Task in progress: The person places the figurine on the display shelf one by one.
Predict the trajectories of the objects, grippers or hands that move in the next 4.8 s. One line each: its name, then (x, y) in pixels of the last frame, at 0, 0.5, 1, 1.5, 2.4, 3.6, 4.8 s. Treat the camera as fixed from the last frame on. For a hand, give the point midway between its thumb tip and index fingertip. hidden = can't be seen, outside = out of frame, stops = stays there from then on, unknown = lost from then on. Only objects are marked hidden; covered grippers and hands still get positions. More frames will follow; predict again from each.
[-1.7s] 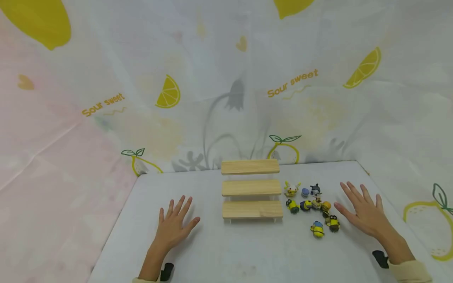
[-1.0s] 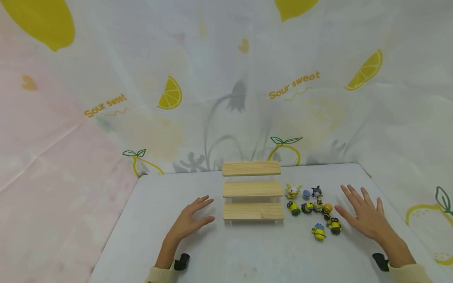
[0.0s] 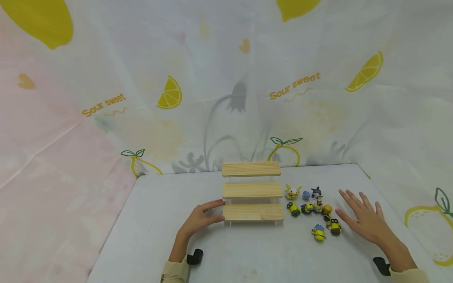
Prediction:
yellow minion figurine in brown outfit: (335, 226) (335, 226) (335, 226) (335, 227) (336, 231) (289, 208) (240, 204)
right hand: (335, 200) (330, 210) (331, 223) (331, 226) (331, 229) (285, 208) (235, 205)

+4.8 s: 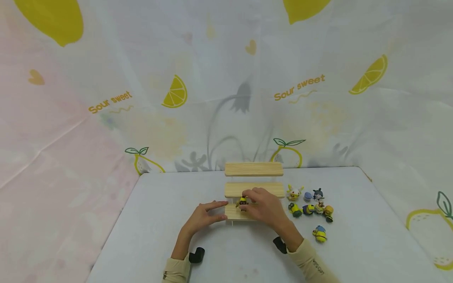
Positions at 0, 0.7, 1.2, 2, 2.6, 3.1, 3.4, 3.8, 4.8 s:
yellow minion figurine in brown outfit: (242, 204) (233, 207) stops
right hand: (238, 205) (226, 207) (227, 209) (226, 210) (236, 210) (250, 211) (261, 212) (273, 216) (300, 224)

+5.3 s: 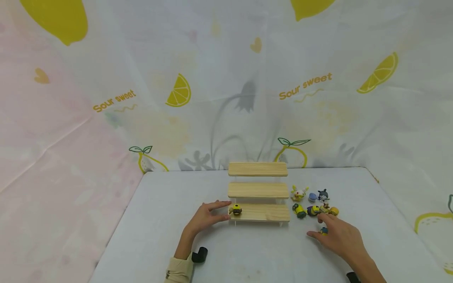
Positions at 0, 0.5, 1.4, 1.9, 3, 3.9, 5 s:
yellow minion figurine in light blue overalls: (325, 232) (325, 232) (329, 229) (322, 226) (320, 234) (321, 235) (310, 225)
right hand: (310, 232) (317, 235) (319, 232) (316, 228) (320, 232) (315, 234) (313, 231)

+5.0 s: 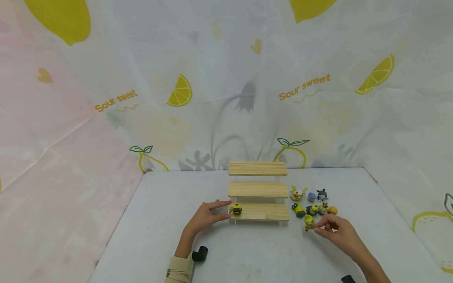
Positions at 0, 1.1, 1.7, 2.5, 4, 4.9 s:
yellow minion figurine in light blue overalls: (309, 223) (266, 204) (255, 206) stops
right hand: (312, 230) (269, 211) (256, 213) (258, 214) (289, 212) (299, 211)

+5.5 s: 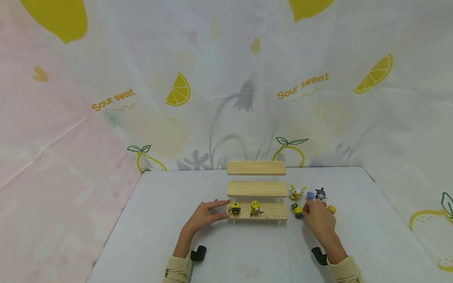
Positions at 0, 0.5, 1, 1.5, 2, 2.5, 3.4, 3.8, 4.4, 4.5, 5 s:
yellow minion figurine with green goggles: (297, 210) (299, 213) (301, 210) (295, 206) (286, 204) (280, 203) (277, 207) stops
right hand: (302, 215) (304, 219) (305, 217) (299, 212) (289, 209) (282, 209) (279, 213) stops

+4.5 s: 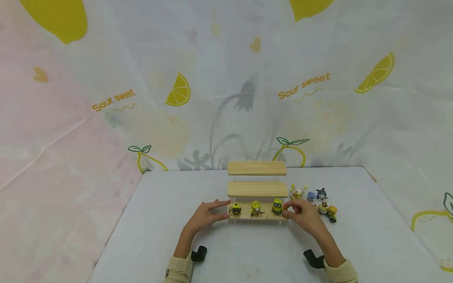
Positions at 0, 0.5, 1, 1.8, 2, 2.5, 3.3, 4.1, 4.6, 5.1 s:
yellow minion figurine in navy outfit: hidden hidden hidden hidden hidden (311, 210) (311, 210) (311, 210) (311, 208) (306, 201)
right hand: (280, 212) (280, 213) (280, 214) (283, 211) (288, 210) (299, 211) (309, 211) (313, 209) (313, 206) (308, 199)

